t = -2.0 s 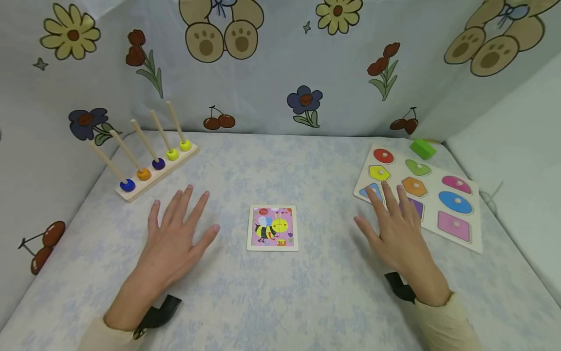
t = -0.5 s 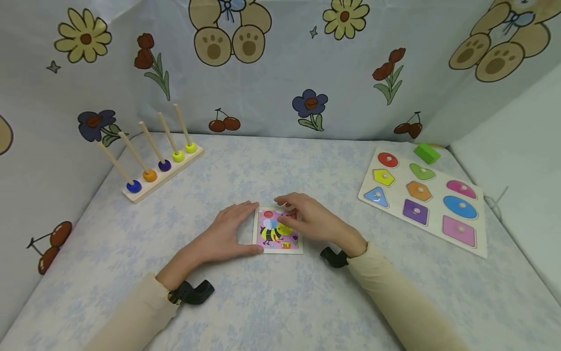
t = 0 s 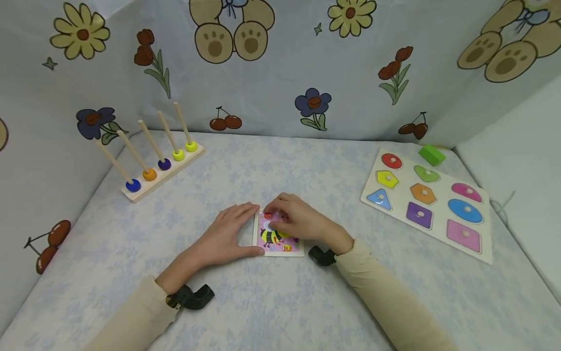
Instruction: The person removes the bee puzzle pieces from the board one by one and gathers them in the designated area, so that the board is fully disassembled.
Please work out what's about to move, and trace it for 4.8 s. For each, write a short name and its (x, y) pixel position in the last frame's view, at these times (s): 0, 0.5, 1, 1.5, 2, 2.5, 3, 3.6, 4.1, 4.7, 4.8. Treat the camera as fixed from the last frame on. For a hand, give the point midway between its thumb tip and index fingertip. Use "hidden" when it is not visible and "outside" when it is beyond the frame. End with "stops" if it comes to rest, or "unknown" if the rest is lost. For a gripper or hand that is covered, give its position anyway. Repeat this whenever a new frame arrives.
pink corner puzzle piece with red flower: (266, 217) (267, 218) (267, 217) (266, 216) (266, 216) (268, 216) (271, 216) (282, 215) (292, 215) (308, 213) (309, 214)
right hand: (270, 221) (271, 220) (270, 217) (270, 217) (268, 215) (269, 217) (272, 218) (284, 218) (299, 217) (315, 216) (316, 217)

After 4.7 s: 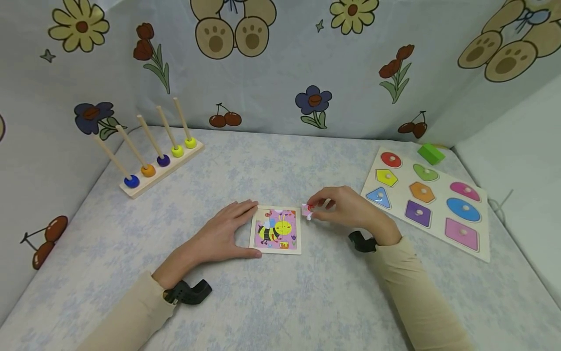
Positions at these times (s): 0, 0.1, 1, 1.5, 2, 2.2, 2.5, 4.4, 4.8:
right hand: (315, 214) (316, 215) (323, 217) (318, 214) (305, 213) (298, 213) (290, 215) (273, 221) (273, 221)

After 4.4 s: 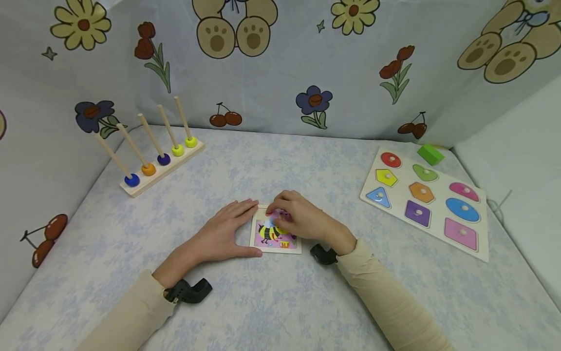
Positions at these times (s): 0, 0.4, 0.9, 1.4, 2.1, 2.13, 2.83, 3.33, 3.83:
pink edge puzzle piece with blue wing tip: (276, 215) (276, 216) (276, 214) (279, 213) (283, 213) (284, 213) (291, 213) (300, 209) (314, 207)
right hand: (274, 220) (274, 220) (278, 216) (283, 215) (291, 214) (291, 215) (299, 213) (309, 210) (323, 208)

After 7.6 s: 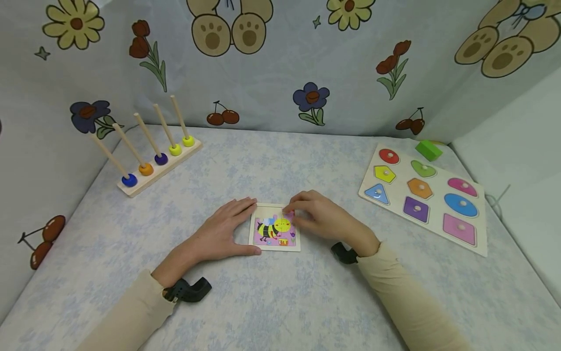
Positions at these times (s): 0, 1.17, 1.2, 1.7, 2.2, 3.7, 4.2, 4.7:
pink corner puzzle piece with yellow tab: (288, 214) (289, 215) (289, 215) (289, 215) (290, 213) (312, 212) (328, 213) (343, 216)
right hand: (293, 218) (289, 222) (289, 222) (290, 221) (292, 219) (313, 214) (330, 216) (346, 219)

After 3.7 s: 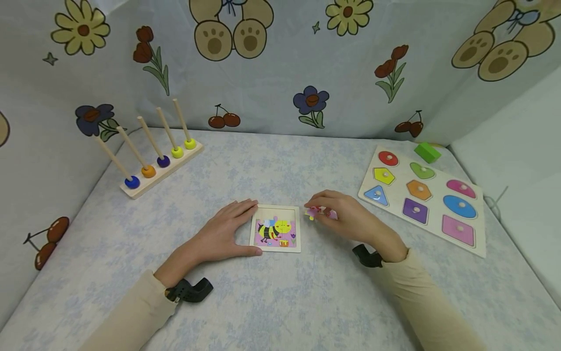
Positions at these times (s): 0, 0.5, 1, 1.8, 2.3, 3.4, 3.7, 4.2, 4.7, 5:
pink corner puzzle piece with yellow tab: (312, 213) (328, 214) (342, 217) (352, 220) (353, 220) hidden hidden (355, 220) stops
right hand: (313, 215) (330, 217) (345, 220) (356, 221) (358, 222) (328, 213) (312, 213) (288, 218) (272, 219) (269, 222)

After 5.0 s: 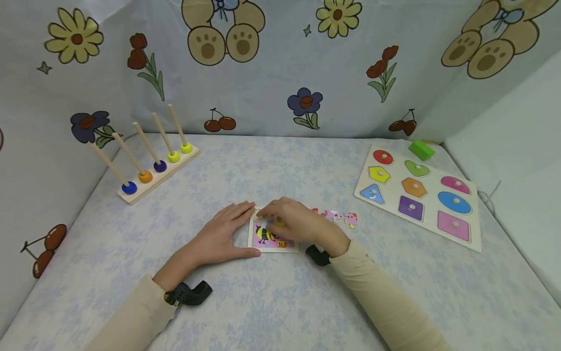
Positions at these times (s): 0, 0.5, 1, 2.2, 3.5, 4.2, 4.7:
puzzle piece with striped bee tail: (260, 229) (260, 229) (260, 229) (261, 228) (271, 227) (288, 228) (303, 229)
right hand: (266, 223) (264, 229) (263, 229) (264, 226) (276, 225) (292, 227) (308, 229)

